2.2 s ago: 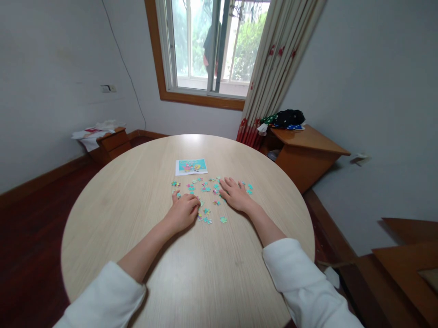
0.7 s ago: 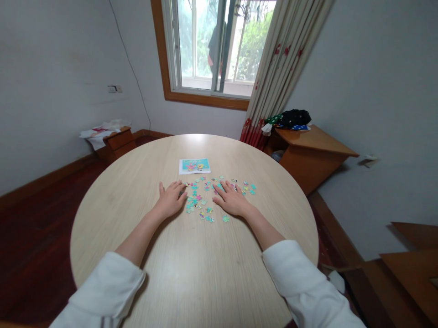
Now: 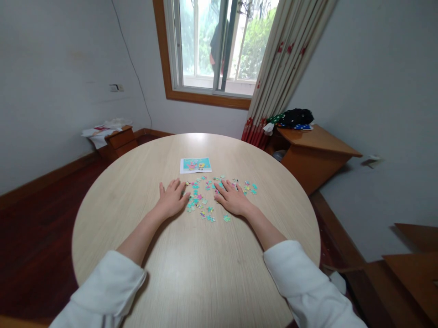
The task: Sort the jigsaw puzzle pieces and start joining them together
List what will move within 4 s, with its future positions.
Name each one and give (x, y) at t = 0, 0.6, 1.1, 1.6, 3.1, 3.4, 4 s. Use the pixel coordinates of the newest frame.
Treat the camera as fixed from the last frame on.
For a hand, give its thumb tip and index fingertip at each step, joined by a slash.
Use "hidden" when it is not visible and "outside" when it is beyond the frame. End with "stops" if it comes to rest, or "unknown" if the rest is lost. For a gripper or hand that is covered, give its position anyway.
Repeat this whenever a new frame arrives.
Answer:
left hand: (188, 192)/(186, 184) (195, 198)/(191, 184) (208, 210)/(204, 190) (200, 209)/(197, 190) (195, 198)/(192, 187) (184, 191)/(180, 184) (195, 198)/(192, 187)
right hand: (214, 195)/(214, 184) (214, 198)/(216, 183) (210, 208)/(212, 181) unknown

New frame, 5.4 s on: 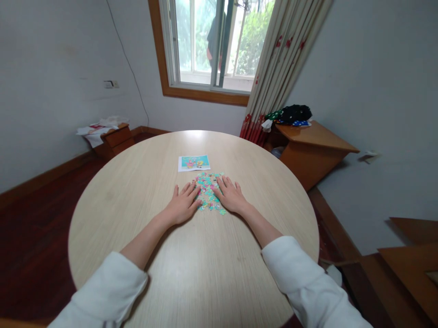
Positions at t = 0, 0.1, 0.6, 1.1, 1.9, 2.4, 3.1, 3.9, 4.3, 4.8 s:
turquoise jigsaw piece: hidden hidden hidden (230, 192) (239, 182) (238, 184) stops
left hand: (200, 199)/(201, 187) (198, 196)/(199, 183) (223, 224)/(222, 206) (216, 215)/(215, 199) (201, 202)/(196, 190) unknown
right hand: (213, 189)/(217, 179) (217, 185)/(220, 176) (222, 185)/(225, 174) (221, 197)/(219, 194) (238, 181)/(238, 180) (237, 185)/(236, 183) stops

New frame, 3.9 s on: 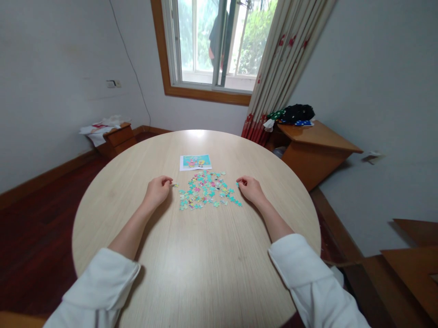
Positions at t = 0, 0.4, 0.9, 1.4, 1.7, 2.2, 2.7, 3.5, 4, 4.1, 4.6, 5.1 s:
left hand: (168, 181)/(173, 181) (174, 187)/(176, 186) (171, 187)/(173, 189) (172, 187)/(174, 186) (171, 187)/(173, 188) (170, 187)/(168, 193) unknown
right hand: (241, 184)/(236, 183) (241, 184)/(236, 183) (241, 184)/(236, 184) (240, 184)/(235, 183) (240, 184)/(235, 183) (240, 184)/(235, 183) (239, 183)/(235, 183) (193, 206)/(186, 204) (195, 204)/(191, 204) (195, 204)/(192, 204) (198, 202)/(195, 203) (199, 203)/(198, 202)

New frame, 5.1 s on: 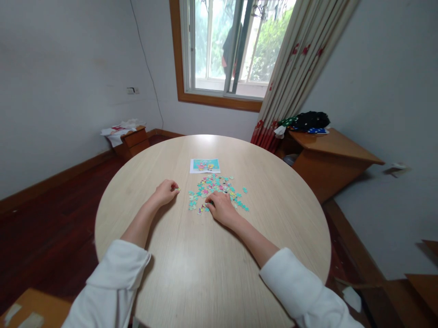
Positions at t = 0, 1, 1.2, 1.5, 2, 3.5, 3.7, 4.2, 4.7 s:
multicolored jigsaw piece: (201, 210) (198, 208) (179, 224) stops
left hand: (178, 191)/(177, 190) (181, 192)/(179, 192) (181, 193)/(178, 192) (181, 192)/(178, 190) (183, 191)/(183, 192) (187, 184)/(179, 193) (187, 184)/(182, 193) stops
right hand: (207, 205)/(206, 204) (199, 206)/(197, 207) (181, 221)/(180, 223) (180, 220)/(180, 220) (200, 210)/(200, 210) (214, 199)/(212, 202) (216, 200)/(212, 202) (209, 208)/(202, 209) (216, 211)/(207, 217)

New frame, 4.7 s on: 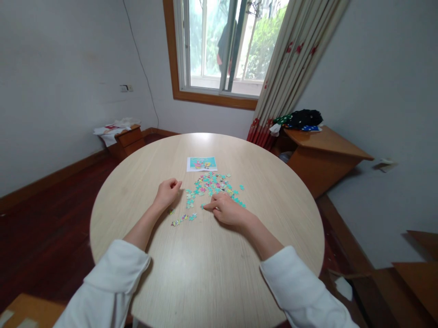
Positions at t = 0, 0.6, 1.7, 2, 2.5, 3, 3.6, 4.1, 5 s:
left hand: (181, 182)/(177, 190) (177, 219)/(176, 205) (202, 250)/(202, 229) (201, 250)/(201, 229) (200, 249)/(201, 230) (199, 249)/(202, 233) (199, 249)/(201, 232) (200, 235)/(202, 227) (201, 217)/(202, 221)
right hand: (213, 209)/(205, 215) (221, 211)/(210, 206) (219, 218)/(209, 215) (211, 229)/(201, 223) (208, 230)/(200, 228) (208, 225)/(205, 228) (210, 218)/(204, 216) (219, 209)/(212, 206) (235, 207)/(226, 201)

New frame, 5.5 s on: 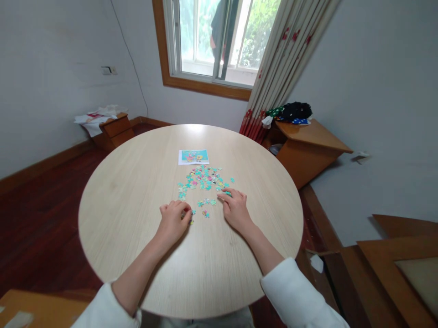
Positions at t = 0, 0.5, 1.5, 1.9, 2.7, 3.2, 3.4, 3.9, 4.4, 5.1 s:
pink jigsaw piece: hidden hidden (195, 184) (195, 184) (196, 194) (194, 195) (194, 195) (188, 199) (188, 199) hidden
left hand: (189, 211)/(190, 215) (188, 207)/(189, 213) (176, 197)/(183, 195) (181, 192)/(184, 186) (185, 191)/(188, 188) (184, 197)/(190, 200) (182, 198)/(188, 199) (181, 197)/(188, 196) (180, 189)/(185, 187) (190, 191)/(195, 183)
right hand: (225, 201)/(216, 199) (222, 198)/(217, 191) (213, 202)/(202, 196) (207, 190)/(198, 186) (200, 190)/(198, 195) (199, 188)/(194, 190) (197, 191)/(194, 197) (205, 186)/(199, 187) (208, 186)/(202, 188) (206, 189)/(198, 188)

